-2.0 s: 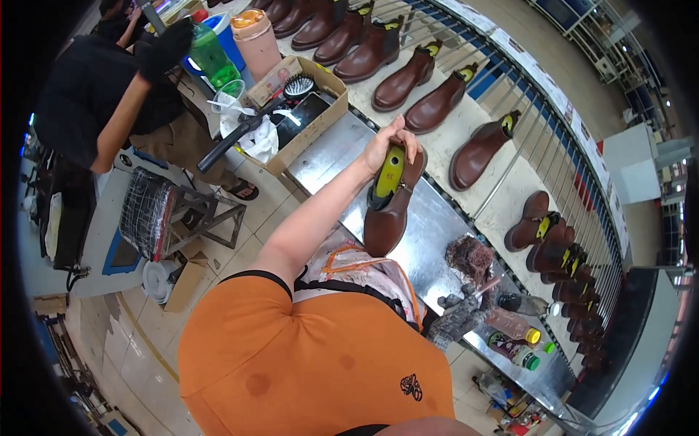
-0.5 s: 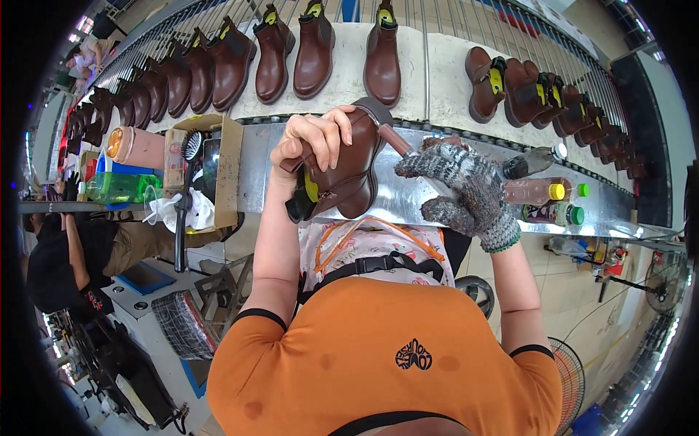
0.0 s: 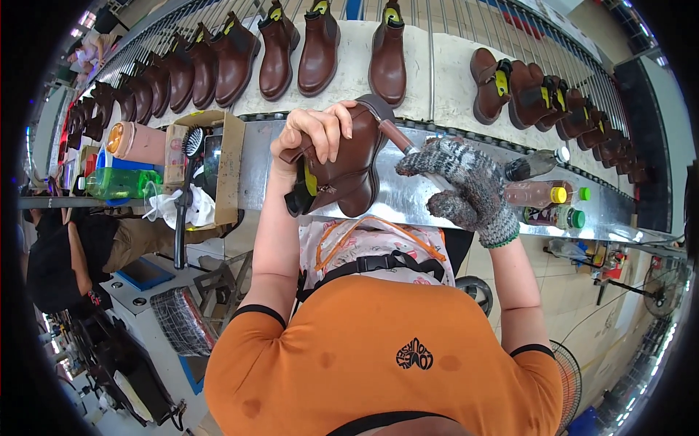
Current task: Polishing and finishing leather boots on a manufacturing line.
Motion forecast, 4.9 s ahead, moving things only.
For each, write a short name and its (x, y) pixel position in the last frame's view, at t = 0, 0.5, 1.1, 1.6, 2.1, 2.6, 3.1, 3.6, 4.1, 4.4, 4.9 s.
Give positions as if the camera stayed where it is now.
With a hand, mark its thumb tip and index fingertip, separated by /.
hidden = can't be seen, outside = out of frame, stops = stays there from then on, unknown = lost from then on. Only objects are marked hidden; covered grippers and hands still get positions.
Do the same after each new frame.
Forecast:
brown leather ankle boot: (341, 158) (315, 146) (307, 145) (306, 144) (325, 138) (324, 141) (338, 169) (363, 177) (372, 172) (374, 166) (372, 158)
syringe applicator with brown paste: (398, 137) (359, 143) (351, 158) (365, 172) (390, 178) (407, 176) (408, 169) (409, 186) (427, 210) (433, 209) (450, 213)
left hand: (289, 139)/(320, 162) (242, 111)/(279, 137) (230, 107)/(261, 129) (229, 101)/(258, 118) (254, 80)/(286, 79) (278, 99)/(265, 92) (314, 174)/(276, 167) (360, 213)/(339, 190) (373, 196)/(352, 180) (365, 181)/(358, 175) (350, 167)/(357, 166)
right hand: (422, 206)/(416, 168) (371, 194)/(366, 168) (373, 192)/(360, 180) (390, 195)/(377, 191) (418, 173)/(398, 185) (456, 170)/(415, 179) (423, 184)/(410, 175) (428, 203)/(415, 193) (448, 235)/(437, 227) (451, 251)/(442, 232) (489, 227)/(467, 218)

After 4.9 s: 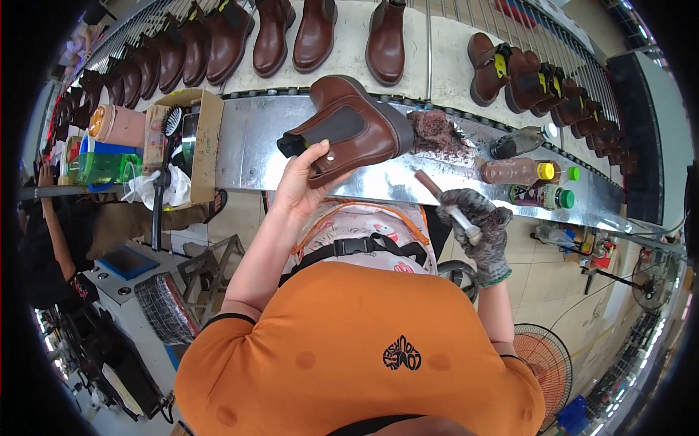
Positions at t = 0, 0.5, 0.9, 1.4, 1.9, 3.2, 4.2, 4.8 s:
brown leather ankle boot: (349, 131) (432, 35) (441, 43) (449, 46) stops
brown leather ankle boot: (386, 43) (386, 43) (386, 43) (391, 34) (345, 70) (280, 132) (315, 127) (312, 128)
syringe applicator with brown paste: (433, 189) (439, 161) (433, 170) (437, 171) (443, 167) (441, 162) (383, 119) (377, 115)
left hand: (326, 141)/(334, 141) (408, 43)/(394, 27) (447, 46)/(438, 30) (408, 54)/(372, 32) (356, 84)/(340, 63) (259, 94)/(277, 116) (277, 103)/(296, 133) (276, 103)/(298, 130)
right hand: (475, 204)/(451, 194) (424, 175)/(428, 172) (416, 180)/(426, 168) (419, 182)/(429, 170) (426, 175)/(434, 170) (430, 202)/(438, 184) (406, 178)/(389, 146) (403, 176)/(393, 145)

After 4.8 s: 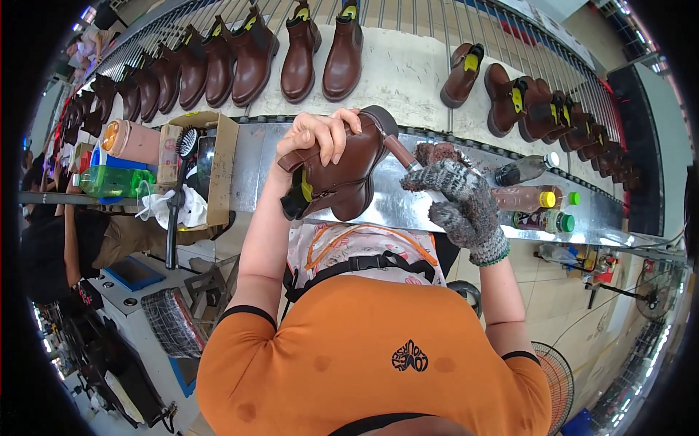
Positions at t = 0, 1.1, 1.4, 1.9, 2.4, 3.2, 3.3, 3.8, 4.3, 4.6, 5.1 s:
brown leather ankle boot: (341, 166) (299, 146) (301, 144) (321, 140) (321, 143) (347, 177) (354, 178) (364, 175) (366, 166) (370, 141) (428, 59)
syringe applicator with brown paste: (401, 154) (354, 174) (366, 184) (384, 182) (399, 179) (393, 177) (393, 181) (416, 216) (423, 216) (455, 189) (434, 195)
left hand: (305, 138)/(323, 163) (232, 106)/(251, 122) (236, 100)/(254, 113) (256, 85)/(278, 83) (270, 105)/(252, 100) (329, 203)/(302, 181) (340, 208)/(323, 191) (362, 200)/(351, 188) (351, 175)/(360, 177) (354, 154)/(353, 146) (431, 64)/(416, 62)
right hand: (424, 212)/(416, 183) (381, 188)/(366, 192) (388, 200)/(377, 200) (433, 173)/(394, 186) (444, 175)/(407, 182) (413, 195)/(399, 187) (411, 204)/(402, 193) (428, 245)/(423, 233) (444, 252)/(435, 238) (447, 222)/(461, 190) (424, 205)/(424, 200)

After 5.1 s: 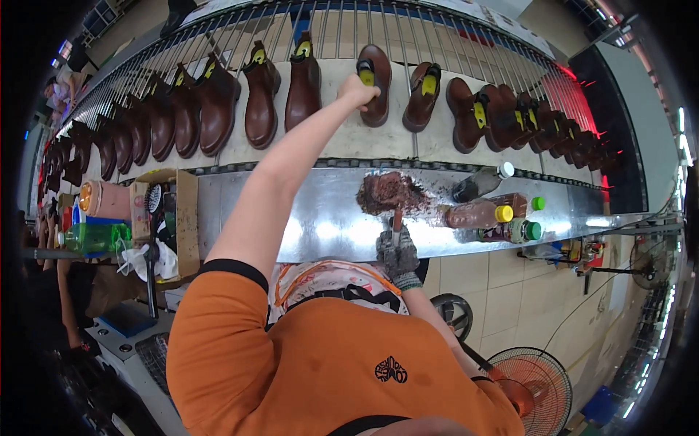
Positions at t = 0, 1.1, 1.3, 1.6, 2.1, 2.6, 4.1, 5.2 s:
brown leather ankle boot: (303, 87) (295, 177) (288, 204) (288, 207) (282, 208) (292, 221) (258, 190) (270, 182)
syringe applicator with brown paste: (396, 222) (400, 219) (401, 227) (394, 222) (396, 221) (369, 206) (309, 209) (341, 215)
left hand: (377, 89)/(363, 88) (303, 181)/(280, 166) (297, 209)/(272, 193) (251, 139)/(284, 137) (230, 170)/(264, 198) (245, 227)/(275, 234) (185, 156)/(210, 171) (212, 153)/(204, 146)
right hand: (388, 234)/(388, 228) (383, 238)/(392, 222) (386, 246)/(392, 231) (389, 244)/(404, 220) (395, 242)/(405, 223) (392, 255)/(380, 230) (333, 227)/(323, 227) (385, 202)/(351, 216)

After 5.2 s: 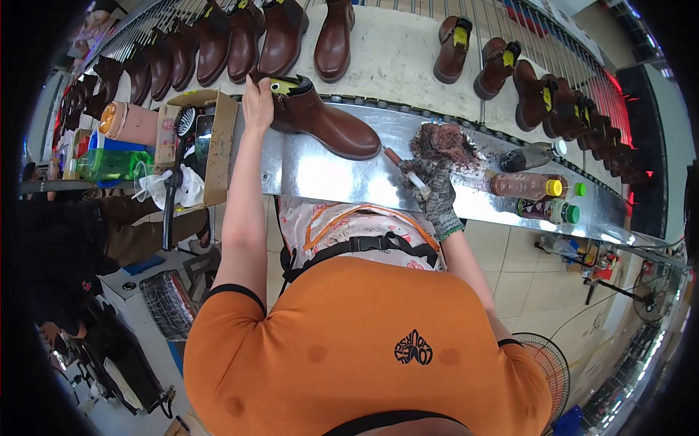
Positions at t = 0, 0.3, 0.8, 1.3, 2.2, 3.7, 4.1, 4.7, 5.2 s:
brown leather ankle boot: (320, 118) (322, 135) (340, 150) (350, 150) (346, 138) (429, 44) stops
brown leather ankle boot: (334, 40) (334, 40) (334, 40) (334, 40) (334, 40) (348, 35) (337, 109) (338, 144) (335, 143)
syringe applicator with brown paste: (396, 161) (405, 155) (383, 144) (392, 174) (414, 194) (425, 178) (439, 178) (463, 168) (460, 174)
left hand: (265, 75)/(254, 70) (280, 116)/(257, 112) (318, 177)/(302, 166) (350, 194)/(336, 172) (334, 161)/(337, 152) (350, 59)/(323, 38) (341, 141)/(318, 109) (354, 64)/(371, 76) (300, 67)/(330, 113)
right hand: (446, 157)/(406, 165) (423, 165)/(406, 161) (395, 166)/(384, 159) (415, 189)/(406, 185) (457, 215)/(432, 200) (415, 195)/(417, 191) (429, 191)/(427, 187) (457, 215)/(463, 200) (455, 197)/(471, 176)

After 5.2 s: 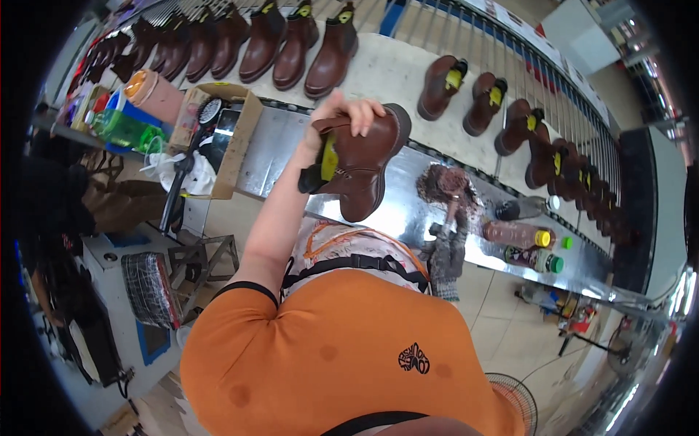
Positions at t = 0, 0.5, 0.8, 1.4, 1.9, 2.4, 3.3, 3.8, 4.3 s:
brown leather ankle boot: (358, 163) (371, 170) (377, 168) (378, 169) (339, 146) (329, 144) (345, 147) (346, 148) (351, 176)
syringe applicator with brown paste: (451, 213) (448, 194) (426, 174) (426, 172) (380, 163) (368, 172) (395, 202) (411, 199) (414, 191)
left hand: (335, 91)/(351, 137) (343, 112)/(356, 159) (352, 119)/(364, 161) (349, 121)/(362, 162) (291, 83)/(314, 117) (277, 85)/(298, 108) (289, 75)/(320, 82) (311, 102)/(297, 95) (321, 170)/(291, 159)
right hand: (444, 232)/(461, 216) (442, 239)/(448, 212) (432, 228)/(427, 198) (436, 221)/(428, 198) (405, 195)/(384, 189) (389, 191)/(371, 192) (431, 208)/(402, 212) (456, 205)/(417, 204) (435, 198)/(414, 198)

